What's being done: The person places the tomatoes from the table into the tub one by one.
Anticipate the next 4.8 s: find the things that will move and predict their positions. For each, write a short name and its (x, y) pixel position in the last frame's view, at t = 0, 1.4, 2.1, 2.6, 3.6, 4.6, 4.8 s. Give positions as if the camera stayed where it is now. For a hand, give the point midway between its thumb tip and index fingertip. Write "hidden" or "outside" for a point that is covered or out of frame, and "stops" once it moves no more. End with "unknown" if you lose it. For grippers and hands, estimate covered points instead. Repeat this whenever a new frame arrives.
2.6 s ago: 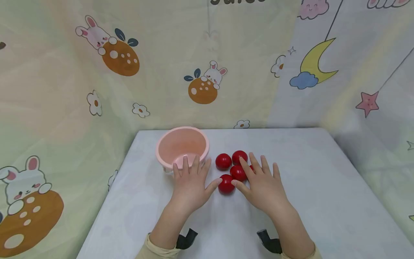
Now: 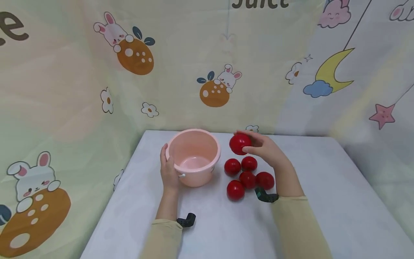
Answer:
red tomato: (240, 144) (191, 154) (192, 161) stops
red tomato: (265, 181) (265, 181) (265, 181) (265, 181) (265, 181) (269, 177) (268, 172)
right hand: (241, 142) (187, 157) (187, 145) (217, 143) (268, 179) (271, 177) (271, 171)

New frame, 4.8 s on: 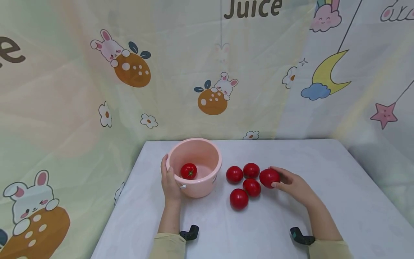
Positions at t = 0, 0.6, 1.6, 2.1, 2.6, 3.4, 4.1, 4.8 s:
red tomato: (269, 178) (260, 156) (208, 144) (189, 152) (188, 160) (207, 176) stops
right hand: (273, 176) (264, 154) (209, 142) (188, 153) (185, 161) (186, 156) (221, 148) (260, 165)

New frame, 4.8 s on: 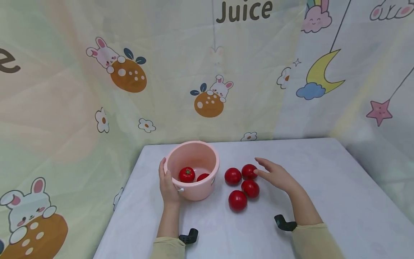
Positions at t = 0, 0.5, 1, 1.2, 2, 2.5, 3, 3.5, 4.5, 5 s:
red tomato: (249, 172) (249, 172) (250, 171) (250, 171) (250, 169) (248, 153) (240, 139) (218, 136) (189, 155) (181, 162)
right hand: (256, 166) (256, 169) (254, 170) (254, 171) (254, 168) (253, 152) (246, 137) (222, 134) (188, 153) (181, 161)

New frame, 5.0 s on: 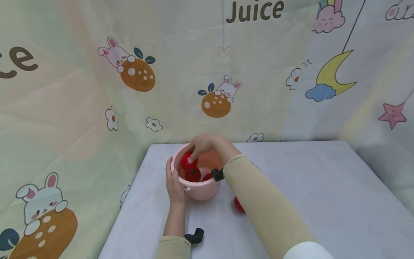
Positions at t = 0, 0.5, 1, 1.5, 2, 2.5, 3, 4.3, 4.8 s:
red tomato: (189, 161) (189, 166) (197, 181) (197, 181) (197, 181) hidden hidden hidden hidden
red tomato: (257, 190) (257, 190) (257, 190) (257, 190) (257, 190) (257, 190) (257, 190) (262, 186) (265, 187)
right hand: (188, 160) (188, 165) (190, 159) (205, 156) (237, 156) (260, 176) (257, 185) (260, 185) (261, 186)

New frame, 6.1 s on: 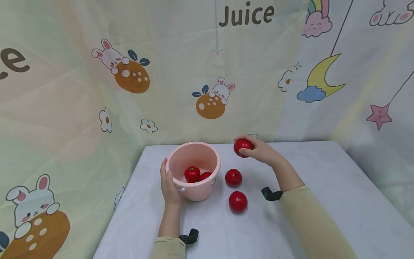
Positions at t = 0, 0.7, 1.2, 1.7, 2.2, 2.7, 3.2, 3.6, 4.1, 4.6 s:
red tomato: (243, 147) (205, 141) (189, 150) (186, 155) (183, 175) stops
right hand: (238, 147) (199, 143) (183, 154) (180, 160) (181, 162) (185, 153) (207, 144) (231, 165) (237, 194) (238, 200)

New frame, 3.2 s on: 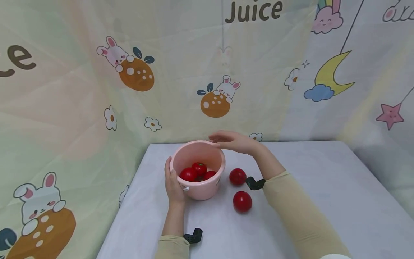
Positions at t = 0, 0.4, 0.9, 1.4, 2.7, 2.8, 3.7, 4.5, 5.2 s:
red tomato: (243, 201) (243, 201) (243, 201) (243, 201) (243, 201) (243, 201) (241, 192) (228, 153) (201, 154)
right hand: (212, 143) (236, 165) (242, 194) (243, 200) (243, 199) (244, 199) (243, 189) (231, 150) (201, 151)

